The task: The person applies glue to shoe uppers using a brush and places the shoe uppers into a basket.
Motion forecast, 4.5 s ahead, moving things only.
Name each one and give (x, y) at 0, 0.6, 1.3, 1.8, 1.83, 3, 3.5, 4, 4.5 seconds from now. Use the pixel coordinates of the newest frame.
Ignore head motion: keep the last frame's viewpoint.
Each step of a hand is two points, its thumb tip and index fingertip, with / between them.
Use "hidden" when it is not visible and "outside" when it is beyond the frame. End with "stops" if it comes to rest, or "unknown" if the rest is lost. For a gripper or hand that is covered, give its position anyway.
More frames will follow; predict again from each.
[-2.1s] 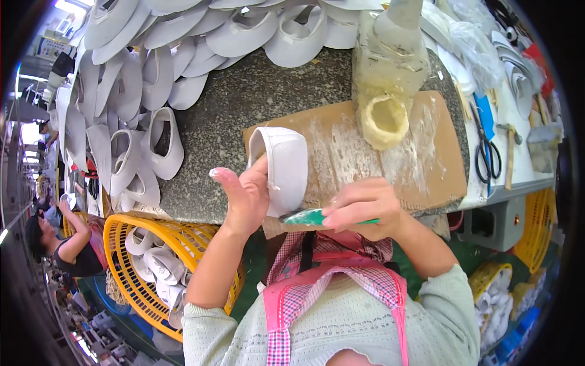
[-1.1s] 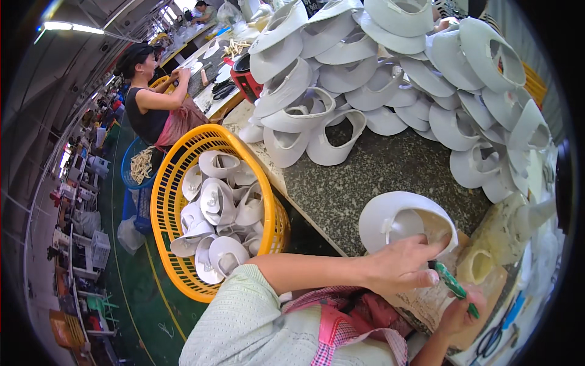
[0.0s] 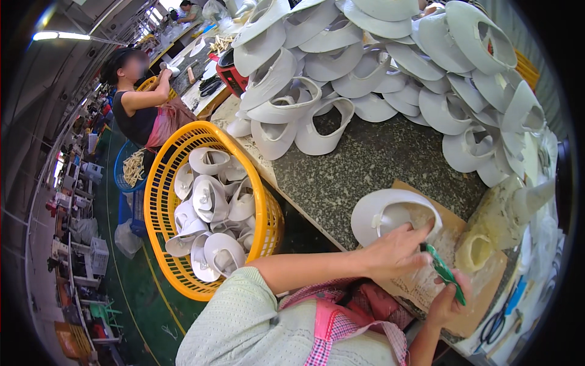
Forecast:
green glue brush: (443, 271) (439, 266) (449, 252) (415, 272) (408, 277) (486, 280) (479, 294) (442, 240) (480, 273)
white shoe upper: (395, 218) (387, 220) (399, 221) (407, 228) (407, 230) (417, 238) (432, 232) (431, 219) (450, 200)
left hand: (429, 262)/(430, 221) (424, 237)/(423, 235) (408, 196)/(422, 211) (422, 196)/(431, 217) (427, 204)/(431, 219) (382, 238)/(390, 229) (408, 219)/(418, 214) (431, 197)/(438, 190) (420, 213)/(438, 208)
right hand: (451, 287)/(457, 276) (448, 278)/(453, 269) (452, 268)/(457, 261) (421, 281)/(422, 275) (416, 284)/(417, 279) (481, 281)/(488, 274) (487, 298)/(491, 291) (438, 256)/(440, 249) (494, 285)/(499, 279)

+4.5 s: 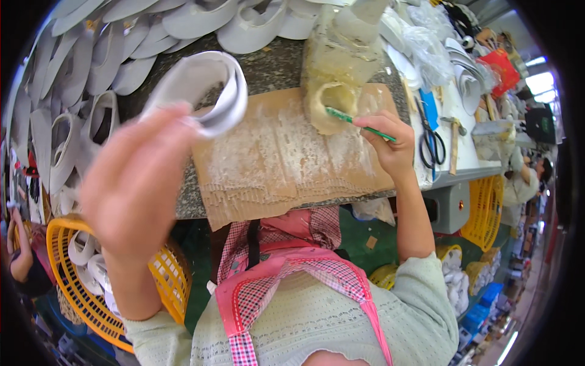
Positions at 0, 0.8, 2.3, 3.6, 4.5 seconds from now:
green glue brush: (358, 123) (270, 119) (253, 169) (317, 181) (336, 152)
white shoe upper: (199, 94) (232, 152) (224, 164) hidden hidden
left hand: (177, 146)/(184, 122) (251, 222)/(251, 210) (235, 221)/(234, 214) unknown
right hand: (389, 121)/(390, 112) (275, 134)/(271, 129) (252, 175)/(242, 176) (333, 169)/(330, 164) (354, 141)/(346, 134)

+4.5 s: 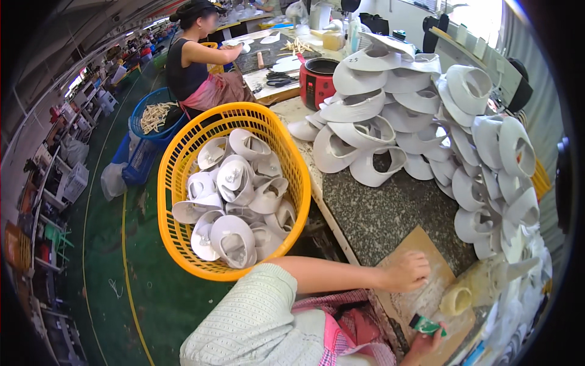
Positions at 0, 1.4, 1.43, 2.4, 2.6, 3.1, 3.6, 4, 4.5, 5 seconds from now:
green glue brush: (428, 327) (435, 331) (436, 335) (446, 328) (443, 277) (415, 306) (466, 312) (459, 329) (421, 302) (465, 317)
white shoe upper: hidden (413, 247) (403, 248) (413, 270) (411, 270) (415, 270) (436, 260) (417, 254) (421, 249) (417, 251)
left hand: (422, 284)/(421, 279) (399, 206)/(396, 218) (399, 212)/(392, 220) (393, 295)/(405, 276) (394, 291)/(401, 276) (400, 287)/(403, 276) (416, 265)/(425, 259) (405, 273)/(414, 261) (423, 219)/(422, 250) (428, 244)/(415, 246)
right hand: (441, 330)/(441, 324) (449, 338)/(452, 329) (448, 341)/(452, 332) (449, 331)/(456, 325) (435, 289)/(438, 282) (419, 311)/(423, 304) (469, 317)/(473, 312) (467, 335)/(470, 330) (428, 301)/(433, 294) (462, 322)/(469, 317)

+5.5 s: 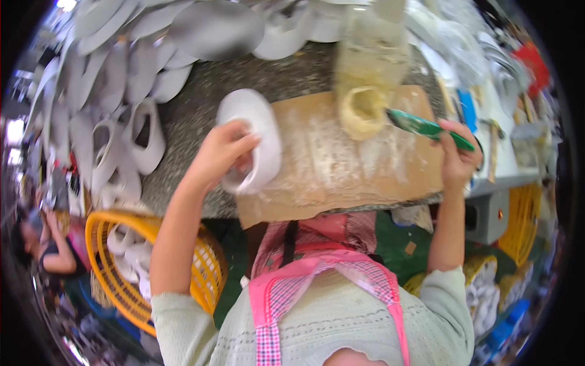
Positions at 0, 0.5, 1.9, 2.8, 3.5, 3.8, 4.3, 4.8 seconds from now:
green glue brush: (428, 129) (419, 151) (349, 178) (286, 171) (429, 129) (411, 141) (308, 133) (365, 143)
white shoe upper: (250, 140) (242, 129) (266, 149) (234, 156) (294, 135) (287, 132) (256, 114) (237, 128)
left hand: (258, 137)/(251, 143) (260, 169)/(258, 153) (225, 158)/(220, 153) (218, 198)/(210, 189) (254, 184)/(267, 154) (253, 160)/(271, 115) (218, 114)/(233, 92) (200, 145)/(214, 111)
right hand: (435, 137)/(433, 127) (431, 146)/(431, 136) (352, 185)/(350, 175) (300, 175)/(288, 170) (436, 133)/(437, 122) (423, 143)/(425, 131) (321, 150)/(311, 141) (374, 152)/(375, 140)

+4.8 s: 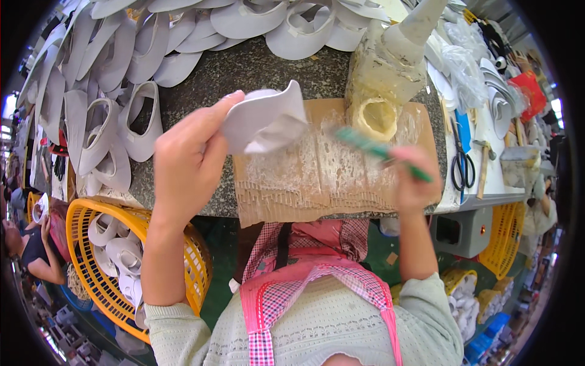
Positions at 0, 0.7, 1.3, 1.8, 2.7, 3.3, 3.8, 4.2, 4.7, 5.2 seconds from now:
green glue brush: (382, 152) (326, 133) (359, 137) (370, 140) (378, 146) (333, 146) (329, 129) (403, 131) (389, 160) (269, 183)
white shoe upper: (265, 119) (283, 137) (260, 154) (255, 158) (284, 150) (296, 139) (286, 151) (284, 158) (277, 156) (277, 156)
left hand: (220, 133)/(243, 97) (289, 221)/(291, 209) (278, 210)/(276, 188) (265, 200)/(264, 185) (291, 215)/(288, 203) (306, 212)/(302, 203) (283, 212)/(289, 198) (268, 213)/(273, 203) (256, 209)/(266, 202) (262, 215)/(270, 205)
right hand: (389, 161)/(393, 150) (341, 132)/(337, 118) (382, 133)/(379, 118) (395, 143)/(394, 128) (400, 154)/(402, 135) (345, 137)/(343, 128) (334, 131)/(331, 127) (423, 134)/(423, 128) (404, 162)/(406, 155) (293, 181)/(282, 181)

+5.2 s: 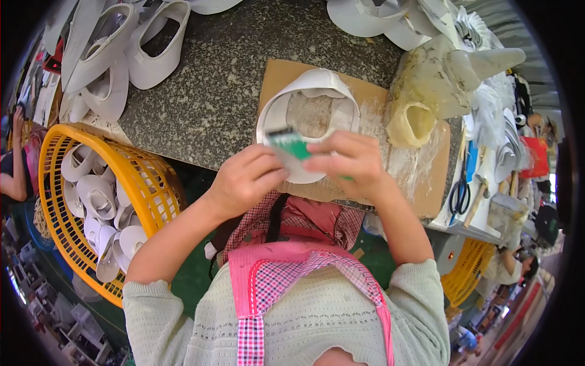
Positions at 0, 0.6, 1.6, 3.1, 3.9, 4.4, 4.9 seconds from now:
green glue brush: (300, 149) (339, 161) (359, 186) (365, 176) (365, 164) (370, 169) (375, 172)
white shoe upper: (308, 122) (306, 127) outside hidden hidden hidden hidden
left hand: (272, 181)/(286, 173) (270, 187)/(283, 173) outside (346, 118)/(349, 105) (290, 108)/(320, 71) (260, 82)/(298, 52) (309, 6)/outside
right hand: (327, 154)/(318, 151) (347, 165)/(340, 163) (378, 177)/(375, 168) (383, 171)/(381, 162) (380, 157)/(376, 147) (382, 163)/(379, 155) (395, 170)/(396, 157)

